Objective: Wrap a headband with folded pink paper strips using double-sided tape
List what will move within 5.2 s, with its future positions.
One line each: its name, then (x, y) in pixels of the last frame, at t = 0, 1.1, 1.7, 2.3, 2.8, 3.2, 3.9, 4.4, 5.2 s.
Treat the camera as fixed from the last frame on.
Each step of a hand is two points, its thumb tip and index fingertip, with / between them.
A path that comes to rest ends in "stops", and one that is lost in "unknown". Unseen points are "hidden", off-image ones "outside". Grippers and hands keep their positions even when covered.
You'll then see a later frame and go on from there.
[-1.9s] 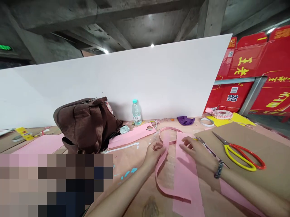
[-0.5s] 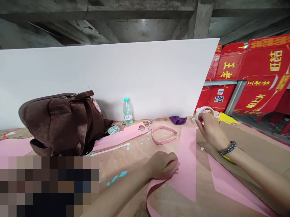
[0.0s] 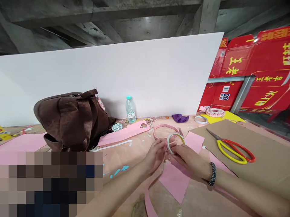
long pink paper strip: (148, 192) hidden hidden (135, 203) (135, 205) (141, 192) (173, 200) (175, 195) (174, 188)
white tape roll with yellow core: (175, 143) hidden hidden (165, 162) (165, 161) (155, 136) (149, 134) stops
small thread snips: hidden (186, 138) (182, 158) (180, 169) (179, 171) (191, 140) (183, 142) (175, 152) (177, 148)
right hand: (173, 154)/(173, 158) (187, 138)/(186, 132) (175, 160)/(177, 155) (176, 173)/(178, 169) (179, 173)/(183, 176) (187, 143)/(190, 146) (186, 147)/(179, 145) (176, 158)/(176, 153) (179, 155)/(177, 148)

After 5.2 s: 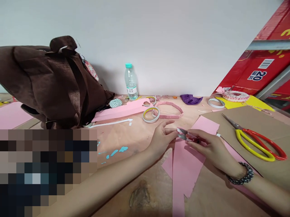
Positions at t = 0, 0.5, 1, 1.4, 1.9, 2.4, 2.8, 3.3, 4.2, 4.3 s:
long pink paper strip: (179, 180) (177, 180) (173, 178) (166, 175) (161, 184) (162, 186) (162, 187) (177, 189) (199, 212) (200, 213)
small thread snips: (188, 136) (189, 135) (190, 134) (195, 125) (197, 130) stops
left hand: (183, 132)/(175, 122) (181, 134)/(176, 121) (179, 132)/(174, 121) (176, 127)/(170, 118) (185, 141)/(185, 132) (185, 138)/(180, 128) (187, 139)/(181, 129) (186, 136)/(178, 125) (188, 142)/(188, 144) (187, 141)/(188, 145)
right hand: (187, 142)/(184, 134) (188, 141)/(185, 133) (187, 139)/(185, 131) (195, 130)/(194, 124) (189, 139)/(188, 143) (188, 138)/(186, 140) (189, 138)/(187, 139) (187, 140)/(188, 146) (193, 145)/(194, 152) (192, 144)/(195, 151)

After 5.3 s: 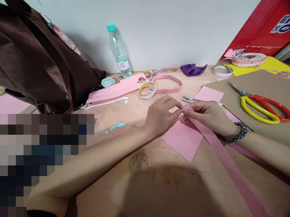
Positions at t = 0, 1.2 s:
long pink paper strip: (224, 158) (226, 169)
left hand: (183, 109)/(181, 110) (182, 113)/(185, 116)

